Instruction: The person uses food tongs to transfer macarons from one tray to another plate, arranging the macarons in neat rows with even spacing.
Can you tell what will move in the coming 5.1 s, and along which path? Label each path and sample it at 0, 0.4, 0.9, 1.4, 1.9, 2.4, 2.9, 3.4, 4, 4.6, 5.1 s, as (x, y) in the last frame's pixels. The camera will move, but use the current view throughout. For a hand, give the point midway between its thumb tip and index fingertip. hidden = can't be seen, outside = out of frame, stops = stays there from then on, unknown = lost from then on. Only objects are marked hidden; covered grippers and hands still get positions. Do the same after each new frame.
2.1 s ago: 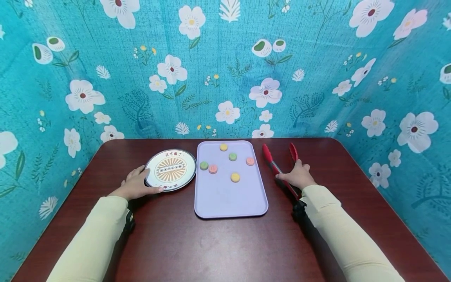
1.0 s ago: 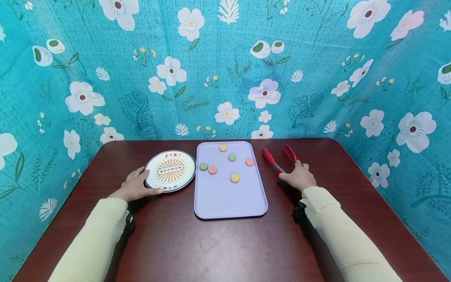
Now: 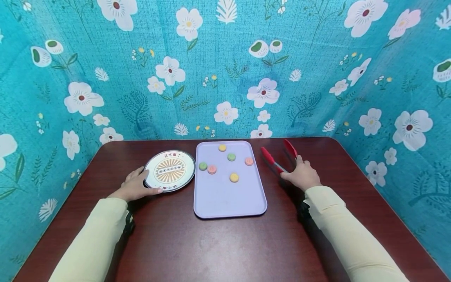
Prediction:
red-tipped metal food tongs: (283, 164) (283, 162) (282, 160) (279, 157) (276, 157) (273, 157) (270, 159) (268, 164) (264, 166) (263, 171) (260, 175)
right hand: (295, 167) (294, 166) (293, 164) (290, 161) (287, 160) (283, 161) (280, 163) (277, 168) (275, 170) (273, 175) (272, 180)

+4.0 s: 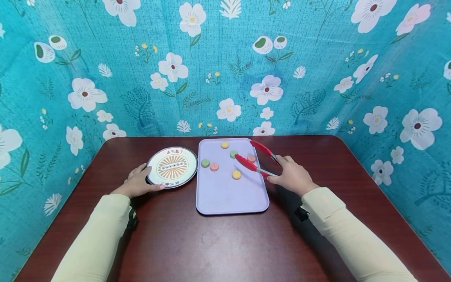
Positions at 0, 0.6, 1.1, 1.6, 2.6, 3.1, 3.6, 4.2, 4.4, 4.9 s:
red-tipped metal food tongs: (267, 164) (265, 169) (262, 173) (262, 176) (261, 180) stops
right hand: (277, 168) (275, 173) (274, 178) (273, 181) (273, 186) stops

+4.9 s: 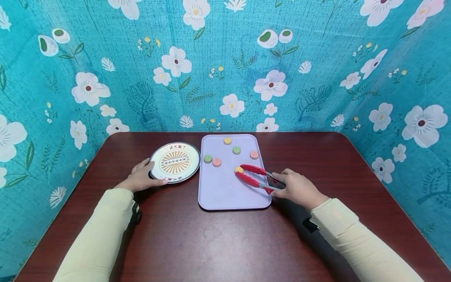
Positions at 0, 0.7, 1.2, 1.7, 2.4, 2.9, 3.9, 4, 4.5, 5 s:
red-tipped metal food tongs: (264, 179) (264, 179) (263, 175) (259, 170) (255, 165) (250, 163) (240, 161) (239, 160) (234, 157) (230, 155)
yellow macaron: (239, 169) (240, 168) (239, 163) (236, 156) (231, 153) (226, 151) (217, 147) (216, 147) (211, 145) (208, 143)
right hand: (277, 185) (276, 185) (276, 180) (273, 176) (268, 172) (263, 169) (254, 165) (253, 165) (248, 162) (243, 160)

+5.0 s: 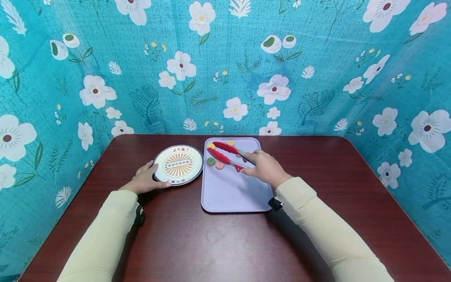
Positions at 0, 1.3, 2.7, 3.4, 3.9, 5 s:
red-tipped metal food tongs: (233, 157) (220, 151) (209, 151) (203, 151) (198, 153) (192, 157)
yellow macaron: (211, 146) (200, 139) (190, 140) (183, 141) (179, 143) (174, 147)
right hand: (246, 163) (234, 155) (222, 155) (216, 155) (211, 156) (204, 162)

